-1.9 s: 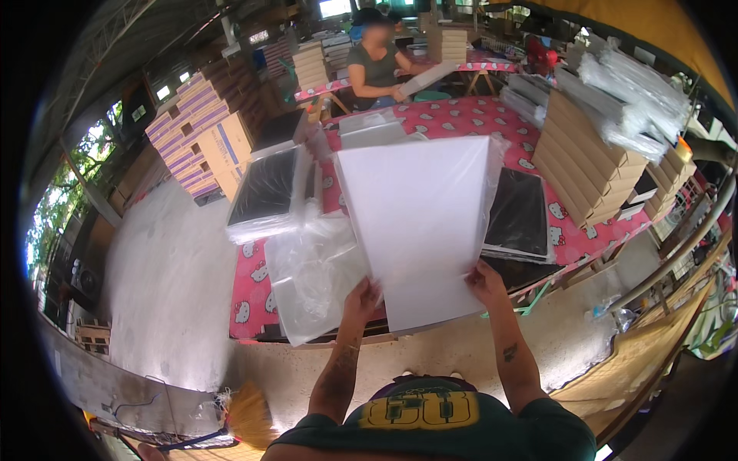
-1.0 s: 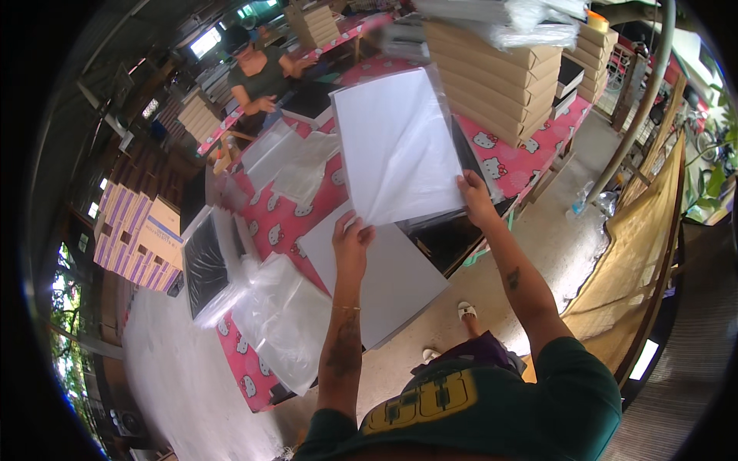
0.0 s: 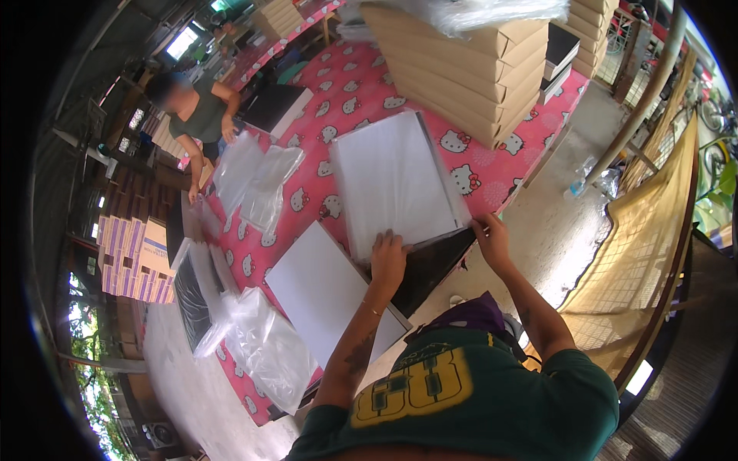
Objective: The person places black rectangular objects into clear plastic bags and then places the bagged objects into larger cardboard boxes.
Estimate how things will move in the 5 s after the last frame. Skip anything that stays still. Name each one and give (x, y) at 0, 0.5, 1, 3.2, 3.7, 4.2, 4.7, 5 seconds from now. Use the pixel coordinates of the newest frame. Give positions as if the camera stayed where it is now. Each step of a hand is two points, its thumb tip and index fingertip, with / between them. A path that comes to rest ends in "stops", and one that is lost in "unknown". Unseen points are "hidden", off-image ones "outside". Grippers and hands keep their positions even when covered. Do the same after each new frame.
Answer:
white-faced board in clear plastic bag: (395, 184) (395, 183) (394, 184) (387, 199) stops
left hand: (409, 246)/(399, 240) (410, 246)/(399, 240) (414, 243)/(406, 240) outside outside outside (298, 455)/(295, 451) (332, 458)/(342, 457)
right hand: (474, 225)/(477, 221) (458, 240)/(460, 235) (469, 228)/(471, 225) outside outside outside outside outside

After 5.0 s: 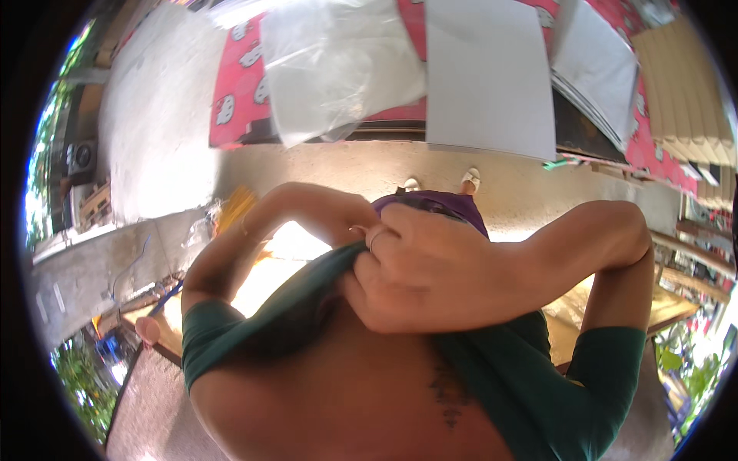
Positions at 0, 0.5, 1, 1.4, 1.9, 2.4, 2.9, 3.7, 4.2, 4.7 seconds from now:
clear plastic bag: (340, 67) (340, 67) (340, 67) (340, 67) (340, 67) (340, 67) (338, 57) (454, 136) (547, 218) (573, 303)
left hand: (360, 249)/(371, 253) (457, 333)/(470, 271) (475, 339)/(493, 324) (364, 235)/(369, 214) (372, 230)/(371, 225) (354, 92)/(349, 81) (376, 67)/(366, 76) (435, 109)/(431, 115) (538, 200)/(577, 174) (512, 382)/(512, 368)
right hand: (391, 284)/(401, 279) (576, 306)/(578, 292) (543, 395)/(565, 390) (590, 321)/(565, 283) (494, 229)/(497, 223) (448, 319)/(383, 275) (431, 165)/(398, 152) (515, 149)/(511, 152) (563, 251)/(558, 236) (607, 378)/(572, 372)

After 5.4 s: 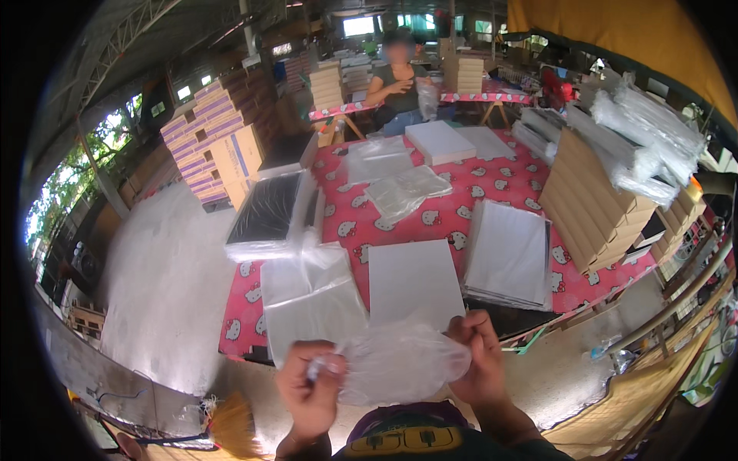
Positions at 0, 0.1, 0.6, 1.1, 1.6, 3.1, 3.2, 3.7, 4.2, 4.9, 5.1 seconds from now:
clear plastic bag: (398, 363) (404, 362) (398, 353) (382, 404) (423, 344) (440, 356) (441, 361) (397, 355) (391, 353) (410, 354) (428, 364)
left hand: (335, 362)/(333, 354) (379, 371)/(376, 365) (360, 394)/(371, 340) (386, 412)/(395, 402) (403, 389)/(418, 375) (387, 395)/(387, 377) (386, 389)/(378, 382) (328, 358)/(350, 331) (322, 343)/(368, 329) (352, 342)/(363, 339) (360, 376)/(375, 371)
right hand: (479, 345)/(458, 323) (409, 365)/(399, 344) (403, 410)/(396, 401) (398, 421)/(388, 415) (459, 328)/(453, 306) (491, 317)/(473, 325) (486, 326)/(467, 329) (467, 347)/(446, 336) (462, 330)/(439, 310) (485, 341)/(474, 338) (500, 347)/(488, 339)

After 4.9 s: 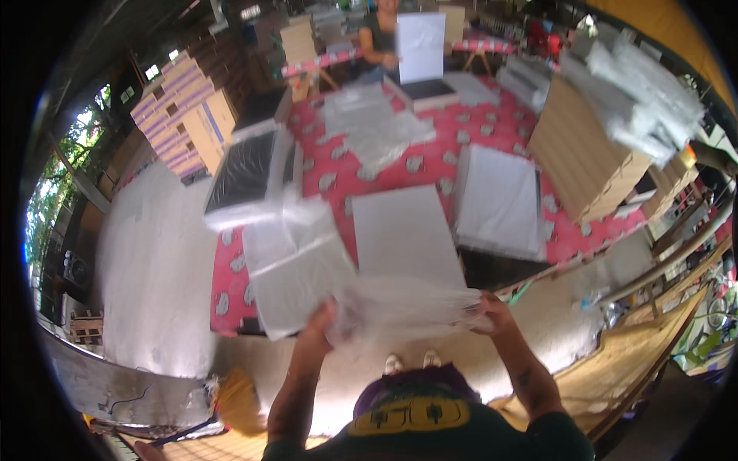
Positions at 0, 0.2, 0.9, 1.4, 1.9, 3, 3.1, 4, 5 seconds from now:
black and white rectangular board: (406, 243) (406, 243) (406, 243) (407, 256) (422, 287) (405, 190) (416, 203) (382, 220) (498, 197)
clear plastic bag: (406, 311) (423, 321) (465, 369) (416, 320) (423, 336) (404, 195) (415, 208) (380, 223) (497, 197)
left hand: (344, 304)/(354, 299) (356, 341)/(370, 334) (386, 416)/(404, 394) (372, 335)/(363, 318) (321, 351)/(321, 314) (375, 243)/(373, 229) (377, 255)/(379, 242) (374, 278)/(369, 266) (458, 237)/(461, 245)
right hand: (482, 294)/(470, 290) (499, 300)/(486, 292) (582, 337)/(572, 335) (471, 320)/(469, 298) (526, 298)/(502, 269) (469, 230)/(476, 219) (476, 244)/(481, 229) (508, 261)/(509, 250) (538, 241)/(539, 237)

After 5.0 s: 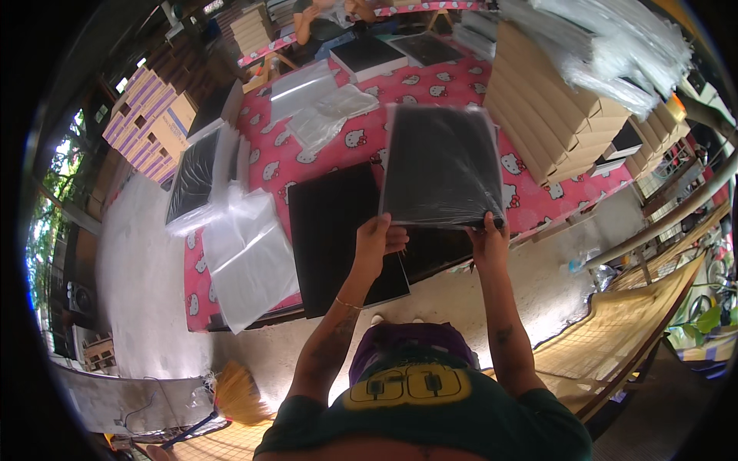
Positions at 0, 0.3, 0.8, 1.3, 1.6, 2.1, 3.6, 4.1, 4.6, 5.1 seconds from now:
clear plastic bag: (249, 260) (249, 260) (249, 260) (242, 262) (246, 280) (295, 296) (343, 314) (319, 243) (322, 307) (354, 309)
left hand: (385, 216)/(394, 224) (309, 254)/(316, 258) (257, 288)/(257, 287) (241, 272)/(243, 275) (264, 308)/(264, 305) (194, 297)/(194, 294) (308, 293)/(291, 261) (275, 290)/(258, 268) (252, 304)/(269, 298) (282, 321)/(300, 322)
right hand: (489, 212)/(492, 207) (489, 209)/(493, 202) (343, 325)/(329, 311) (294, 454)/(251, 443) (284, 313)/(278, 306) (458, 251)/(454, 238) (353, 337)/(344, 333) (399, 258)/(392, 230) (395, 320)/(386, 311) (431, 273)/(413, 279)

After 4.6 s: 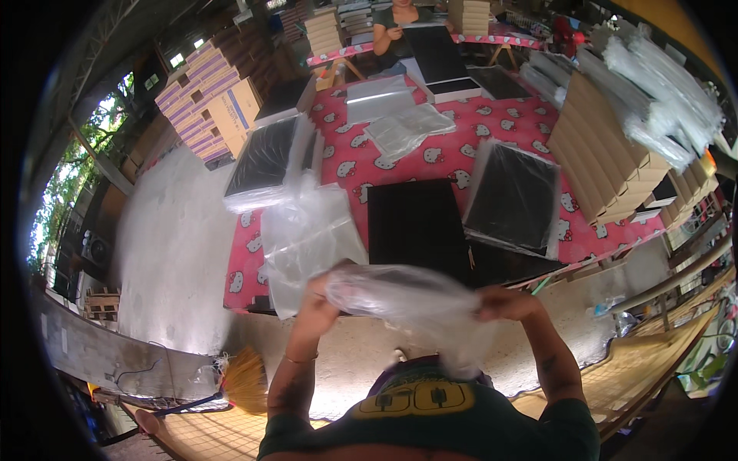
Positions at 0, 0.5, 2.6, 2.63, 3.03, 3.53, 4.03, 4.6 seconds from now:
black and white rectangular board: (417, 234) (417, 234) (415, 194) (416, 194) (415, 194) (442, 171) (517, 192) (509, 197)
clear plastic bag: (409, 302) (438, 307) (412, 191) (413, 191) (413, 191) (442, 170) (518, 191) (509, 197)
left hand: (354, 287)/(367, 284) (370, 310)/(383, 315) (326, 206)/(336, 189) (328, 206)/(338, 191) (347, 242)/(354, 236) (398, 208)/(399, 208) (472, 217)/(477, 220) (350, 263)/(342, 249)
right hand: (477, 319)/(462, 313) (511, 281)/(494, 285) (505, 210)/(499, 192) (500, 213)/(495, 195) (477, 241)/(472, 235) (495, 234)/(491, 236) (552, 246)/(548, 242) (554, 251)/(570, 245)

